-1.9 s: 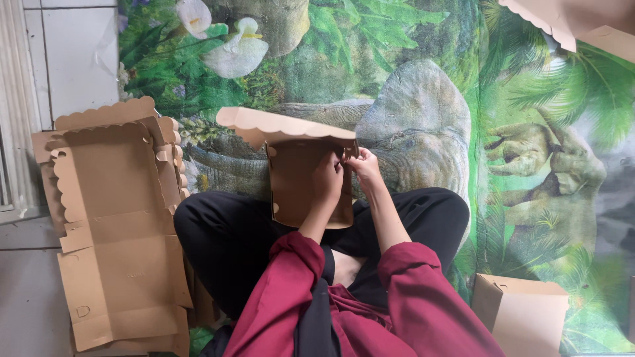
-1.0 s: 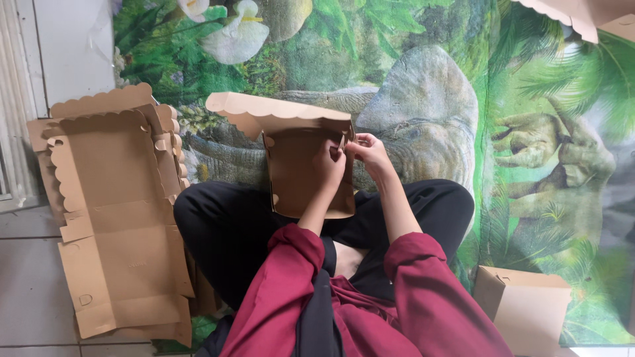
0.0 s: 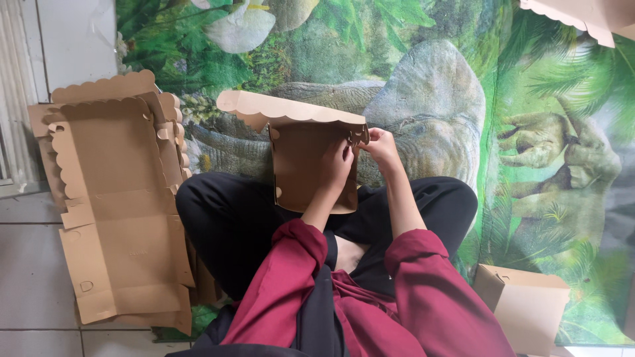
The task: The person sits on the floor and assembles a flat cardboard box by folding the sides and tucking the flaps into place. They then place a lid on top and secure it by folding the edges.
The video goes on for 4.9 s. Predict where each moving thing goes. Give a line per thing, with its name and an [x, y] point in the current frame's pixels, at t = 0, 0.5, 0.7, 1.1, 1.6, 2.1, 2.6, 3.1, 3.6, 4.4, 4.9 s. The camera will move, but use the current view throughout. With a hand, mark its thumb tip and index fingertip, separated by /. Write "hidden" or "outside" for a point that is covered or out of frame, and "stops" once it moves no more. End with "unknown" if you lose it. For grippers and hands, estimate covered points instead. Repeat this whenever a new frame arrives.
brown cardboard box with scalloped lid: [309, 150] [311, 145] [311, 147] [311, 143] [312, 144] [313, 146] [314, 147] [319, 142] [324, 122] [322, 129] [324, 130]
left hand: [350, 148]/[350, 144] [349, 138]/[343, 133] [349, 137]/[347, 137] [344, 138]/[345, 135] [347, 139]/[346, 138] [343, 137]/[345, 134] [343, 140]/[346, 136] [299, 171]/[302, 169] [287, 169]/[274, 154] [277, 117]/[281, 127] [279, 111]/[271, 112]
right hand: [351, 141]/[358, 134] [353, 139]/[360, 137] [354, 139]/[361, 137] [350, 145]/[358, 141] [354, 142]/[362, 143] [356, 134]/[364, 126] [351, 136]/[361, 137] [353, 129]/[359, 136] [355, 122]/[360, 137] [356, 126]/[360, 130] [371, 112]/[373, 122]

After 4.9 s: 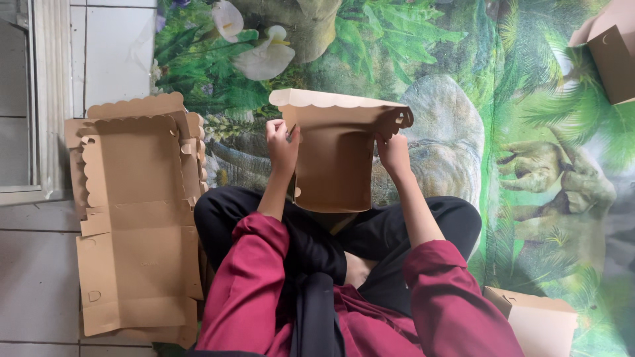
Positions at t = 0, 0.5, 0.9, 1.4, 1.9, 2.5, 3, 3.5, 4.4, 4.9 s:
brown cardboard box with scalloped lid: [336, 148] [332, 170] [331, 165] [329, 173] [341, 173] [363, 174] [360, 166] [357, 166] stops
left hand: [296, 129]/[288, 130] [293, 153]/[291, 134] [263, 164]/[259, 155] [262, 169]/[268, 163] [305, 199]/[297, 189] [341, 205]/[339, 203] [328, 187]/[312, 177] [321, 186]/[319, 179] [311, 185]/[316, 184] [321, 186]/[317, 186]
right hand: [380, 133]/[381, 142] [369, 154]/[368, 133] [414, 157]/[425, 137] [305, 187]/[286, 170] [335, 232]/[326, 190] [346, 223]/[355, 217] [345, 210]/[355, 206] [343, 195]/[353, 192] [331, 185]/[337, 186] [329, 187]/[334, 189]

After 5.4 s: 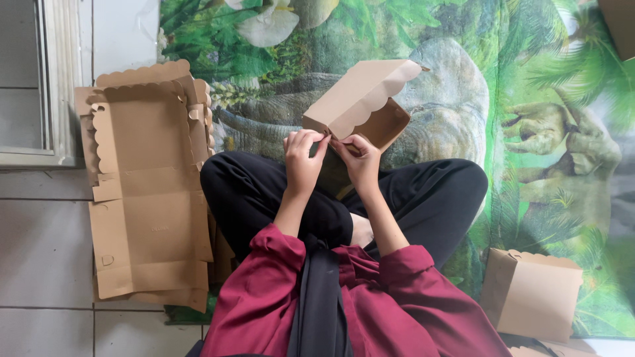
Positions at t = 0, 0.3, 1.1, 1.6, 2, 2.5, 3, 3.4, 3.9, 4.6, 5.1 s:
left hand: [330, 137]/[323, 141] [334, 137]/[329, 142] [340, 139]/[334, 138] [345, 147]/[339, 145] [342, 136]/[338, 137] [340, 134]/[336, 135] [338, 141]/[340, 139] stops
right hand: [332, 143]/[338, 143] [340, 140]/[345, 141] [355, 139]/[353, 141] [348, 143]/[349, 139] [353, 141]/[357, 141] [348, 143]/[350, 142] [345, 141]/[356, 138] [351, 143]/[354, 143] [353, 143]/[356, 144] [345, 142]/[352, 144] [345, 145]/[350, 144]

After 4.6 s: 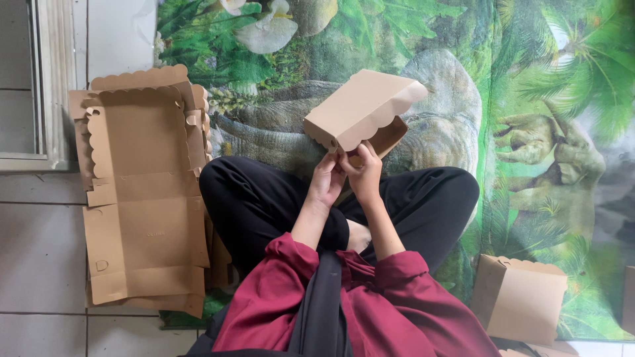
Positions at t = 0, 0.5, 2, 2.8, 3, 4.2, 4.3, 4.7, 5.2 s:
brown cardboard box with scalloped lid: [363, 113] [362, 114] [328, 123] stops
left hand: [341, 149]/[338, 150] [337, 149]/[340, 147] [355, 181]/[343, 169] [351, 172]/[345, 173] [347, 172]/[340, 176] [350, 168]/[345, 166] [351, 168]/[344, 166] [348, 170]/[346, 163] [342, 171]/[340, 169]
right hand: [344, 153]/[351, 154] [344, 156]/[348, 154] [361, 159]/[369, 148] [361, 165]/[362, 158] [369, 159]/[368, 159] [357, 167]/[356, 166] [358, 167]/[356, 166] [357, 165]/[355, 166] [348, 180]/[350, 175]

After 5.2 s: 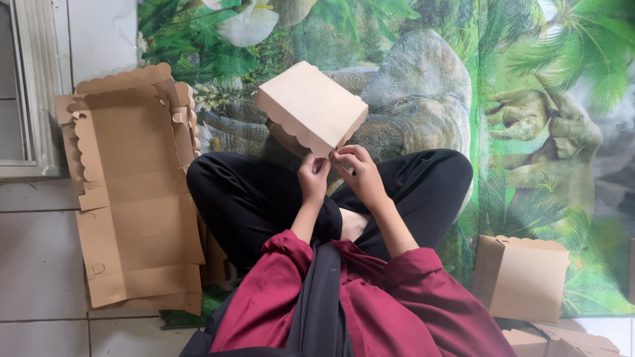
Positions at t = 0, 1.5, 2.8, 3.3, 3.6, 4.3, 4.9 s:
brown cardboard box with scalloped lid: [311, 109] [317, 111] [327, 106] [325, 104] [325, 104] [322, 102] [318, 100]
left hand: [329, 158]/[327, 156] [343, 161]/[334, 159] [296, 147]/[294, 116] [293, 141]/[289, 114] [291, 142]/[291, 118] [284, 142]/[280, 106] [350, 144]/[344, 144]
right hand: [334, 165]/[335, 159] [340, 157]/[342, 155] [350, 148]/[362, 123] [337, 156]/[364, 119] [357, 136]/[366, 123] [360, 138]/[363, 127] [352, 152]/[359, 134]

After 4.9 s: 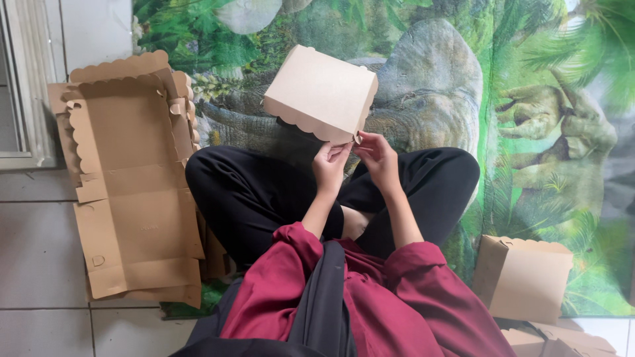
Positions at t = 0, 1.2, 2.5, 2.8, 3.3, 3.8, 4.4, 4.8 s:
left hand: [353, 142]/[346, 142] [353, 149]/[345, 145] [342, 148]/[337, 147] [342, 149]/[340, 147] [335, 146]/[334, 148] [336, 169]/[332, 163] [277, 103]/[274, 100] [288, 120]/[282, 97]
right hand: [355, 151]/[362, 133] [357, 142]/[354, 141] [349, 152]/[355, 144] [348, 156]/[343, 148] [350, 160]/[342, 147] [345, 142]/[342, 145] [344, 146]/[344, 146] [363, 131]/[376, 111]

